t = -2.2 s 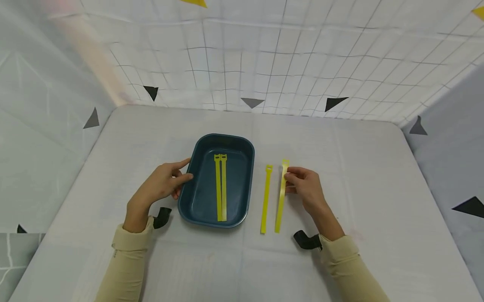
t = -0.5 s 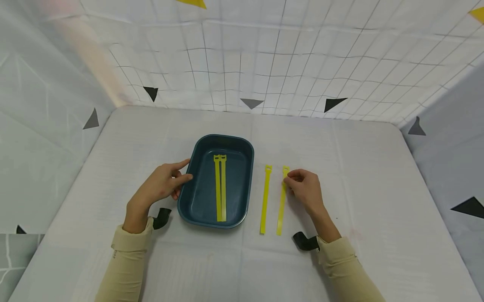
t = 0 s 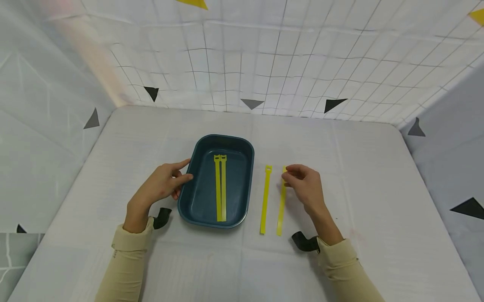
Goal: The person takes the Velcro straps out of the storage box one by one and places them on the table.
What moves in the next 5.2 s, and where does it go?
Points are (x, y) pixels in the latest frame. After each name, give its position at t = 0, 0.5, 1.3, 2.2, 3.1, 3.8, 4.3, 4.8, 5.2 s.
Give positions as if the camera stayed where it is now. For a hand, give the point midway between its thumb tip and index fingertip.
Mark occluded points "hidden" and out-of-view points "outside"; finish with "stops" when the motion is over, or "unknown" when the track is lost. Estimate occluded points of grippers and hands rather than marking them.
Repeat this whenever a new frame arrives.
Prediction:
right hand: (289, 172) (280, 165) (263, 159) (249, 156) (238, 155) (231, 156) (228, 157) (225, 155) (221, 152)

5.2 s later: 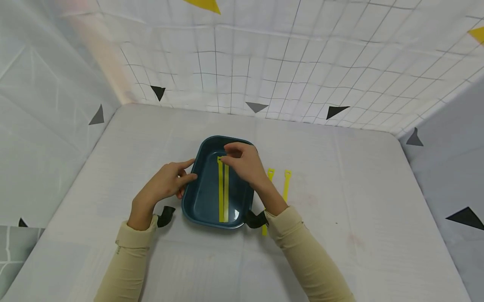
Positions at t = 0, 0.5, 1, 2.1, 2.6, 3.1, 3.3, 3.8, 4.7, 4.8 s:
yellow Velcro strap: (221, 190) (221, 190) (221, 190) (218, 190) (219, 190) (216, 189) (215, 189) (217, 185) (209, 180) (209, 180)
right hand: (227, 153) (223, 151) (223, 155) (225, 156) (225, 158) (223, 164) (223, 160) (221, 154) stops

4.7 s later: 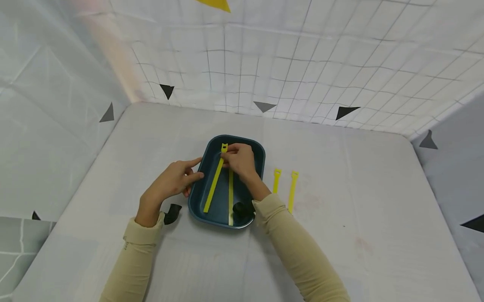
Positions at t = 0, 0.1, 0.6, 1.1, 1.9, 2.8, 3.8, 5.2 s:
yellow Velcro strap: (216, 179) (215, 179) (215, 178) (221, 174) (234, 172) (249, 174) (270, 181) (287, 191)
right hand: (227, 153) (226, 152) (227, 151) (233, 146) (248, 143) (260, 144) (279, 150) (296, 159)

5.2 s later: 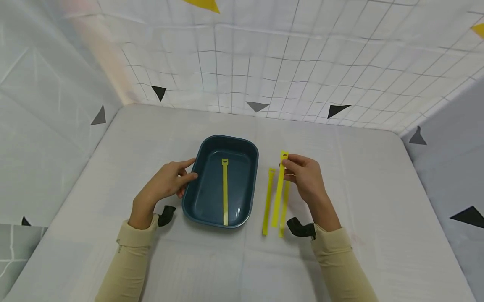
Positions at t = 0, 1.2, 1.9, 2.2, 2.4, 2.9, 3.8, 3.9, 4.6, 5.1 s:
yellow Velcro strap: (280, 190) (300, 202) (299, 206) stops
right hand: (288, 158) (309, 171) (309, 176) (308, 178) (307, 179) (311, 177) (317, 169) (317, 167) (302, 164) (292, 163)

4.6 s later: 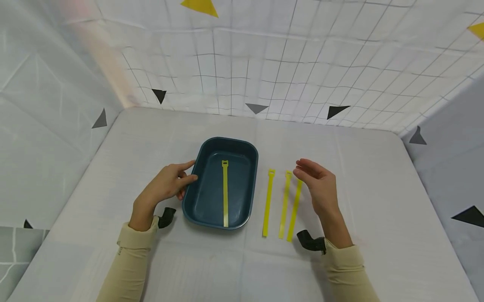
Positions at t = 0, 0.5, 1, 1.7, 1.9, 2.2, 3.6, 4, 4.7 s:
right hand: (302, 165) (292, 164) (283, 160) (271, 155) (263, 155) (258, 154) (245, 152) (240, 149) (235, 151)

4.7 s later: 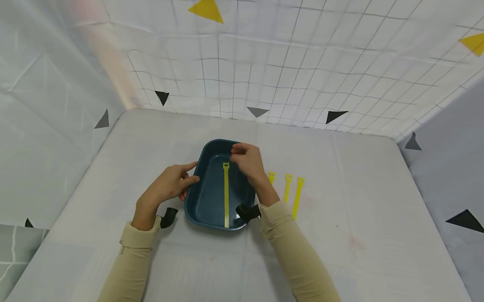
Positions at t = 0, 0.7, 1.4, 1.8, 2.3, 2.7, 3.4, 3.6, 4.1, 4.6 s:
yellow Velcro strap: (226, 195) (224, 195) (222, 195) (223, 195) (222, 196) (216, 193) (213, 187) (212, 186) (214, 180) (216, 176)
right hand: (236, 153) (227, 162) (226, 167) (225, 168) (225, 171) (221, 169) (223, 161) (222, 162) (224, 159) (226, 155)

